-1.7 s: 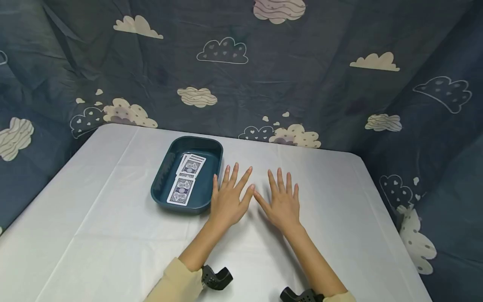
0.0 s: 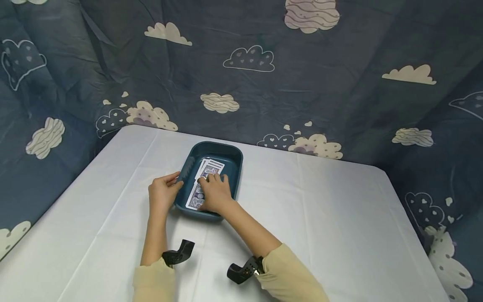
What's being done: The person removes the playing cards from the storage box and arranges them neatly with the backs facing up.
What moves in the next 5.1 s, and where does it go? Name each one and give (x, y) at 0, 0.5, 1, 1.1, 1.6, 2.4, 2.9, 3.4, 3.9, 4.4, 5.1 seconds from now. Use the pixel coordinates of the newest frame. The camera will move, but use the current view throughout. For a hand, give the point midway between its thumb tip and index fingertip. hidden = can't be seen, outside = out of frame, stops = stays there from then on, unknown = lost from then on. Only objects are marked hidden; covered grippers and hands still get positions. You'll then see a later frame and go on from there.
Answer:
blue-backed playing card: (198, 196) (196, 198) (196, 196) (196, 196) (194, 196) (195, 194) (245, 153) (255, 192) stops
right hand: (207, 194) (205, 197) (203, 196) (203, 196) (199, 195) (200, 193) (249, 156) (258, 191) (251, 172) (206, 193) (205, 197)

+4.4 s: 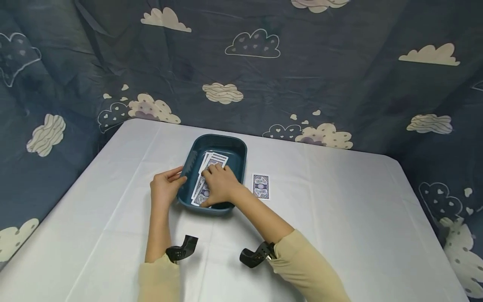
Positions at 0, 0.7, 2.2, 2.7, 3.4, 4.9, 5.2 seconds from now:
blue-backed playing card: (204, 193) (201, 193) (286, 190) stops
blue-backed playing card: hidden hidden (208, 187) (208, 187) (207, 186) (198, 189) (198, 182)
right hand: (210, 188) (209, 193) (288, 190) (276, 175) (215, 182) (210, 188) (209, 180)

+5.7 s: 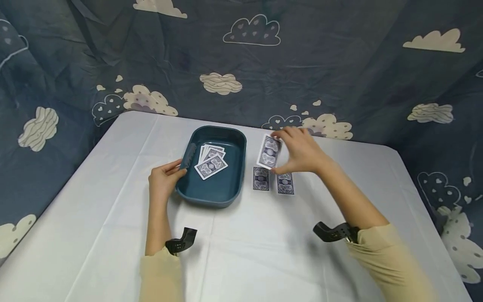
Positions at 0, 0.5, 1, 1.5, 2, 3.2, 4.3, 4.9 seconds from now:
blue-backed playing card: (269, 152) (310, 184) stops
blue-backed playing card: (211, 166) (211, 166) (211, 166) (211, 166) (208, 165) (231, 146) (338, 188) (338, 188)
right hand: (278, 154) (316, 184) (308, 172) (243, 156) (213, 164) (242, 148) (338, 186) (265, 154)

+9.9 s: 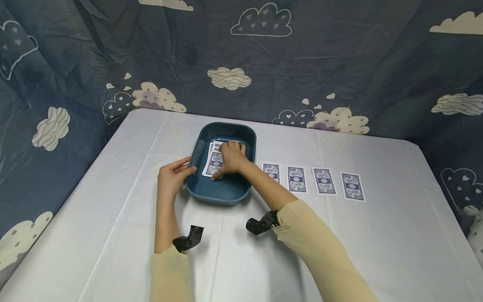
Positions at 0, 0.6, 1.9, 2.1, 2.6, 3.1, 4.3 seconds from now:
blue-backed playing card: (216, 164) (216, 163) (348, 166) (374, 180) (379, 189) stops
right hand: (223, 164) (224, 164) (351, 168) (375, 181) (378, 181) (306, 139) (222, 166)

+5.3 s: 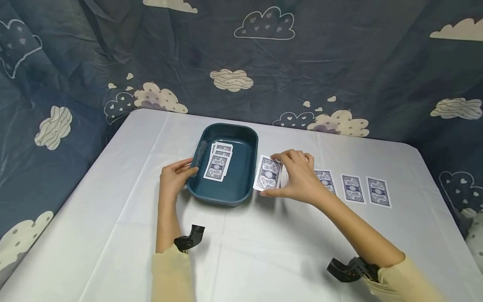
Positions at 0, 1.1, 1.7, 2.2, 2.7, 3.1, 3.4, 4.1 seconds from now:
blue-backed playing card: (269, 174) (271, 214) stops
blue-backed playing card: (217, 167) (217, 167) (214, 167) (213, 168) (212, 161) (261, 160) (297, 197) (301, 220)
right hand: (274, 176) (265, 179) (217, 168) (219, 169) (218, 162) (265, 163) (298, 197) (298, 210)

